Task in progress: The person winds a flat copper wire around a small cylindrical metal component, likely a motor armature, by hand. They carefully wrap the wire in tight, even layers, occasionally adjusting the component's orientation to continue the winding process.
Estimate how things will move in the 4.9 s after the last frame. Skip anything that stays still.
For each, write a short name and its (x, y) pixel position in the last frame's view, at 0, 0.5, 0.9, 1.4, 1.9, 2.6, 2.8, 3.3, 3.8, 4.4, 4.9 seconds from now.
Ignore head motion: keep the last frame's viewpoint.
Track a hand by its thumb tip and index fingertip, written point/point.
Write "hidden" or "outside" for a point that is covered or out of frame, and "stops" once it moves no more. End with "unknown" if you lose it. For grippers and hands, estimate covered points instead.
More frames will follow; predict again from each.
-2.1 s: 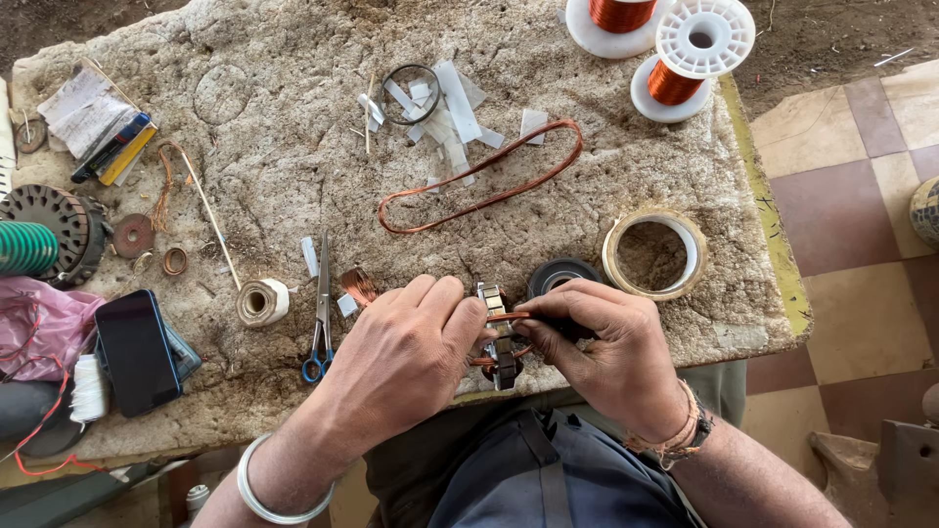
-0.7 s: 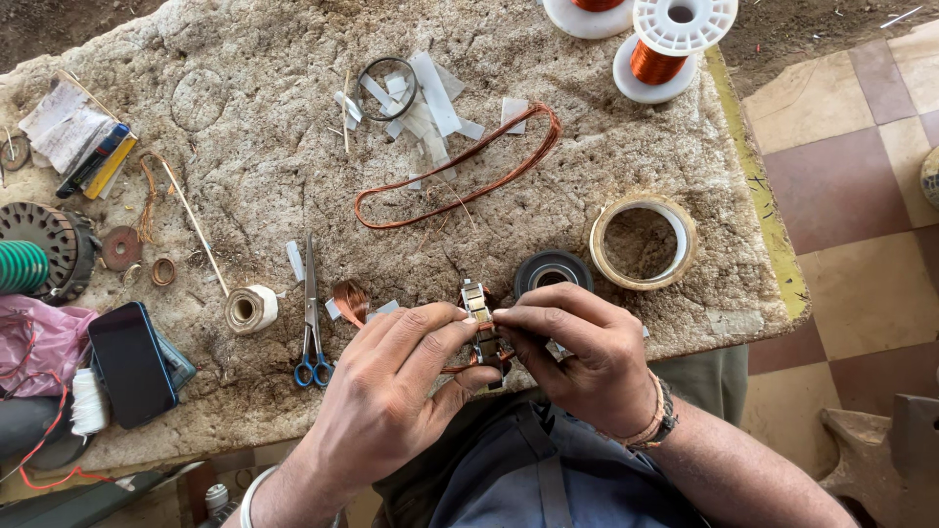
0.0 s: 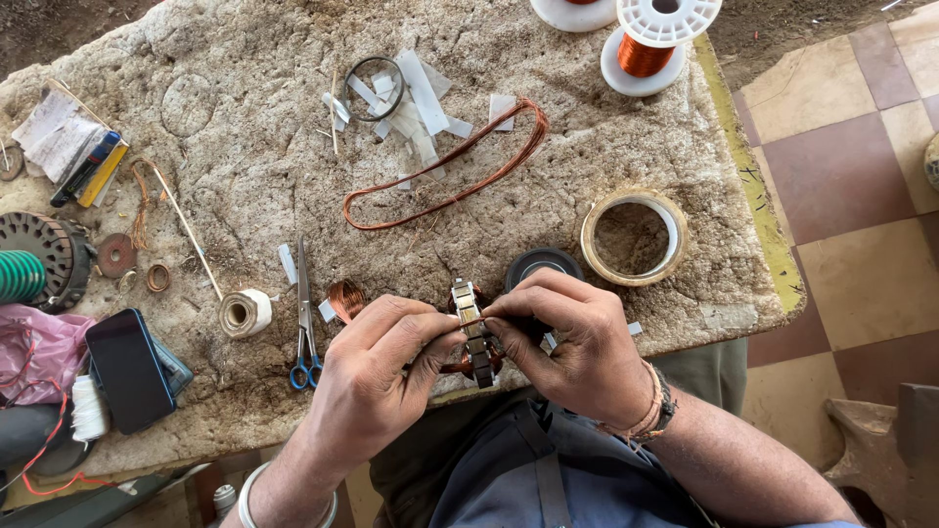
copper wire coil loop: (346, 301) (334, 311) (334, 310) (434, 368) (433, 365) (416, 358) (419, 331) (373, 321) (362, 309) (370, 305) (379, 294)
left hand: (461, 341)/(450, 321) (452, 339)/(450, 323) (444, 339)/(443, 322) (412, 349)/(449, 308) (414, 344)/(445, 299) (388, 335)/(431, 291) (394, 317)/(411, 286) (425, 363)/(440, 336) (402, 384)/(440, 342) (407, 373)/(445, 339) (451, 346)/(447, 312)
right hand: (491, 329)/(494, 313) (491, 331)/(489, 312) (496, 334)/(491, 310) (509, 336)/(495, 310) (530, 356)/(462, 340) (510, 322)/(452, 331) (501, 335)/(443, 332) (500, 332)/(440, 331) (504, 330)/(446, 332) (513, 340)/(457, 336) (537, 337)/(481, 326)

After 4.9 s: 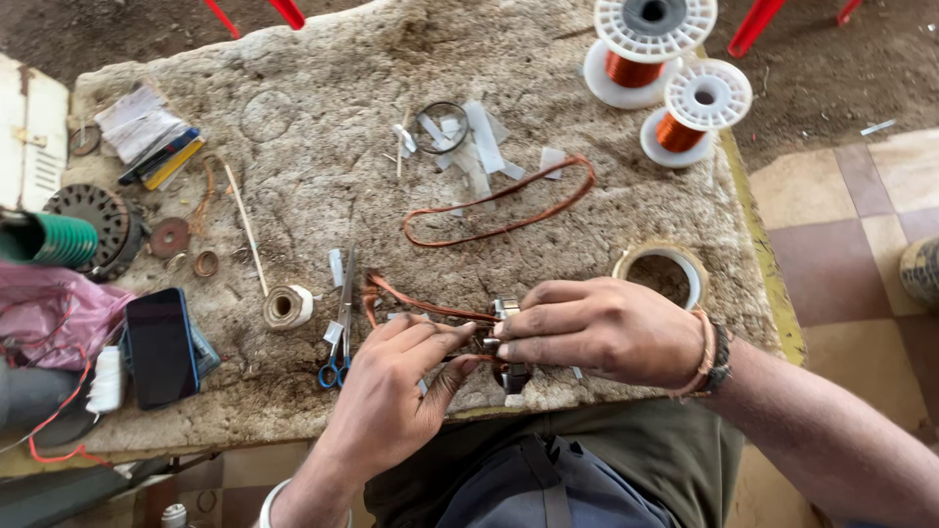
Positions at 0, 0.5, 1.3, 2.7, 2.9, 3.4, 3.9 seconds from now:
slotted metal motor armature with shaft: (511, 352) (533, 342) (525, 342) stops
copper wire coil loop: (411, 304) (419, 285) (411, 309) (491, 253) (486, 248) (485, 242) (492, 246)
left hand: (469, 364)/(468, 331) (520, 303)/(497, 290) (518, 374)/(517, 345) (504, 370)/(517, 353) (501, 371)/(519, 356) (495, 372)/(518, 352) (497, 383)/(520, 359)
right hand: (555, 364)/(506, 346) (579, 363)/(534, 346) (572, 364)/(532, 346) (591, 332)/(583, 324) (568, 354)/(581, 305) (553, 377)/(545, 354) (567, 370)/(554, 352)

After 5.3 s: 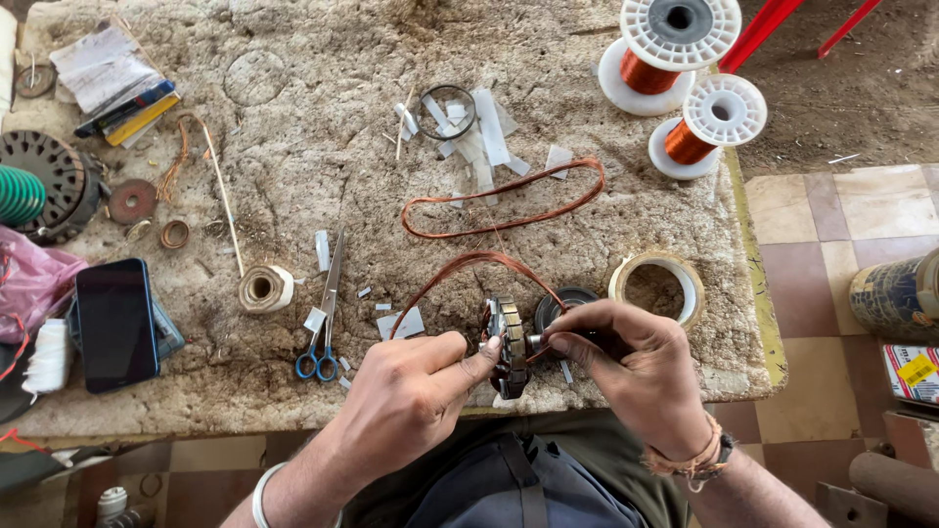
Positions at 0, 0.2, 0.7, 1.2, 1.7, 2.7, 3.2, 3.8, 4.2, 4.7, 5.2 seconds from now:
slotted metal motor armature with shaft: (508, 346) (508, 345) (509, 347) (515, 363) (507, 352) (509, 357) (508, 355) (505, 355) (507, 356) (501, 355) (498, 352)
copper wire coil loop: (481, 257) (471, 243) (433, 261) (492, 379) (477, 449) (487, 447) (494, 411) (499, 384) (506, 347) (502, 342) (471, 457)
left hand: (475, 372)/(499, 346) (468, 375)/(497, 347) (486, 384)/(495, 341) (497, 333)/(506, 277) (488, 348)/(478, 332) (509, 373)/(500, 337) (497, 358)/(494, 334) (496, 356)/(493, 333) (494, 368)/(499, 335) (488, 360)/(488, 339) (480, 357)/(484, 336)
right hand: (558, 347)/(556, 328) (553, 331)/(554, 304) (528, 319)/(521, 300) (527, 326)/(519, 308) (525, 336)/(517, 316) (528, 352)/(525, 335) (527, 353)/(520, 334) (524, 350)/(521, 331) (525, 351)/(524, 337) (519, 354)/(517, 338) (520, 353)/(515, 333)

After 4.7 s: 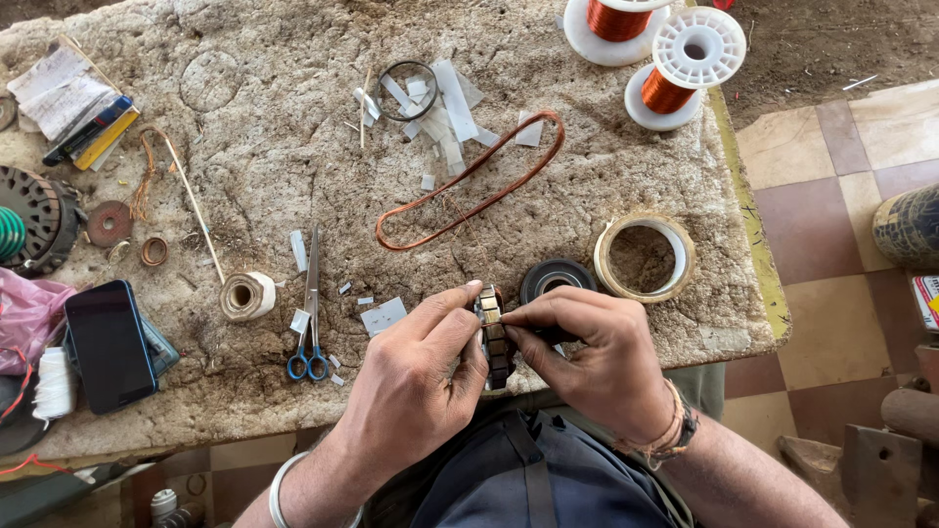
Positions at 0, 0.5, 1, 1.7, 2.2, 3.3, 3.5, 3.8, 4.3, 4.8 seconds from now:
slotted metal motor armature with shaft: (494, 336) (492, 334) (495, 332) (496, 331) (495, 335) (497, 330) (497, 327) (506, 325) (506, 321) (493, 315)
copper wire coil loop: (494, 323) (474, 440) (480, 451) (473, 440) (466, 441) (462, 449) (473, 442) (486, 450) (477, 468) (468, 465)
left hand: (481, 343)/(479, 321) (473, 340)/(475, 319) (468, 346)/(482, 318) (467, 355)/(486, 322) (485, 361)/(482, 326) (453, 375)/(487, 328) (454, 378)/(489, 335) (455, 374)/(480, 334) (434, 371)/(442, 351) (429, 371)/(442, 345)
right hand: (514, 333)/(510, 317) (515, 332)/(508, 312) (517, 328)/(514, 306) (519, 325)/(517, 315) (519, 332)/(518, 318) (488, 371)/(516, 326) (491, 369)/(518, 332) (503, 356)/(530, 338) (512, 354)/(544, 324) (501, 365)/(475, 328)

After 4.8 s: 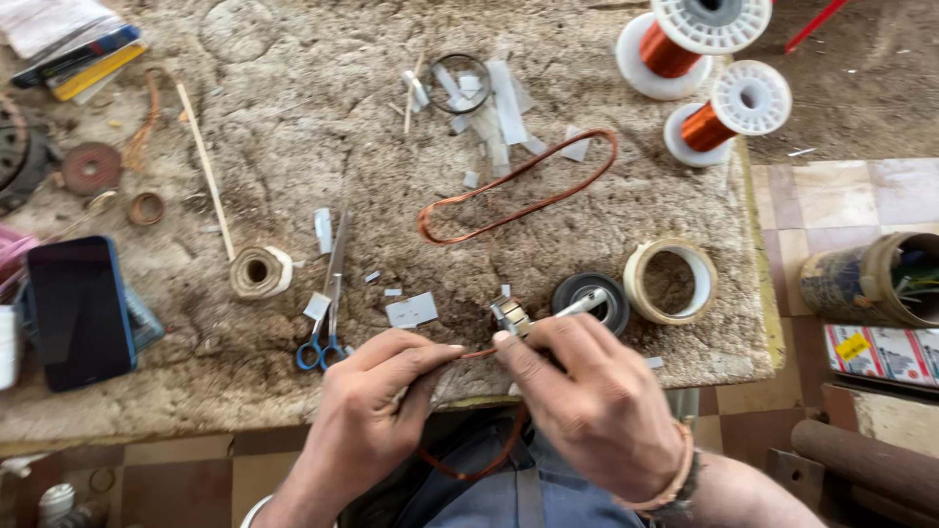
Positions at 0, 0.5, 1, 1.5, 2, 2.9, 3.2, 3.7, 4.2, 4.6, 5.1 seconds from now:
slotted metal motor armature with shaft: (518, 321) (522, 317) (526, 318) (528, 318) (529, 311) (531, 324) (538, 333) (538, 332) (535, 336) (536, 335) (542, 333)
copper wire coil loop: (480, 471) (477, 473) (461, 342) (454, 341) (430, 317) (444, 351) (451, 353) (444, 357) (445, 360) (442, 367) (454, 356)
left hand: (438, 372)/(456, 346) (450, 360)/(460, 335) (441, 361)/(437, 332) (411, 362)/(411, 343) (554, 483)/(564, 463) (500, 370)/(535, 343) (505, 381)/(540, 360) (509, 391)/(537, 359) (516, 396)/(531, 368) (517, 390)/(527, 360) (529, 385)/(530, 357)
right hand: (519, 371)/(500, 333) (515, 361)/(510, 325) (508, 352)/(505, 324) (518, 350)/(515, 322) (515, 333)/(514, 313) (534, 381)/(521, 362) (545, 389)/(527, 375) (528, 386)/(522, 379) (523, 388)/(511, 385) (527, 386)/(517, 381) (527, 380)/(520, 367)

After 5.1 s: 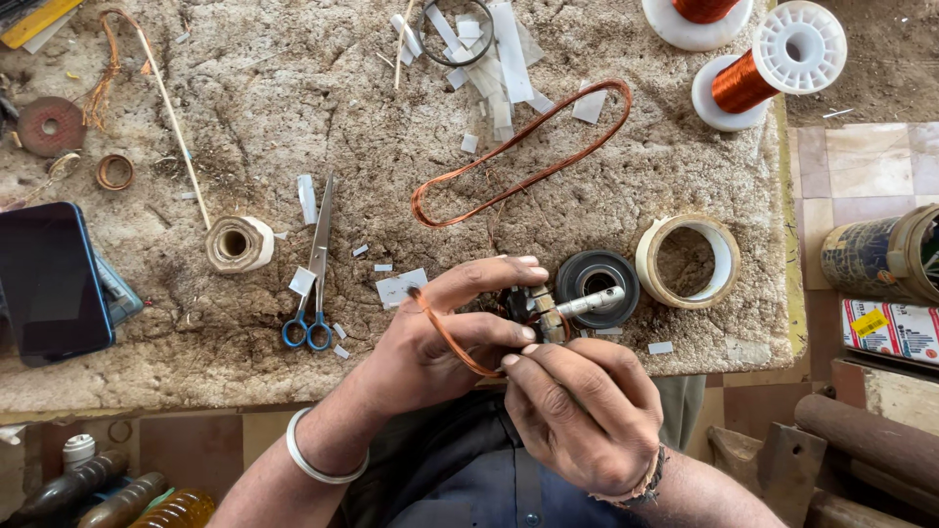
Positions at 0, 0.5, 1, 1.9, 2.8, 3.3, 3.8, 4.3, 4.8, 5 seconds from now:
slotted metal motor armature with shaft: (541, 315) (556, 332) (550, 328) (555, 326) (552, 316) (544, 322) (543, 325) (530, 328) (515, 334) (513, 335)
copper wire coil loop: (448, 337) (500, 309) (517, 270) (523, 273) (518, 278) (517, 279) (516, 251) (500, 241) (473, 257) (469, 259)
left hand: (527, 368)/(527, 341) (527, 375)/(539, 349) (520, 367)/(540, 343) (546, 353)/(569, 325) (550, 351)/(552, 326) (543, 364)/(541, 348) (539, 368)/(530, 337) (524, 374)/(516, 343) (509, 378)/(504, 342) (505, 379)/(503, 343)
right hand: (524, 363)/(517, 351) (554, 374)/(572, 363) (570, 362)/(573, 345) (596, 340)/(599, 326) (582, 330)/(595, 317) (576, 332)/(581, 320) (570, 336)/(569, 318) (559, 321)/(553, 314) (536, 321)/(536, 300) (534, 319)/(532, 295)

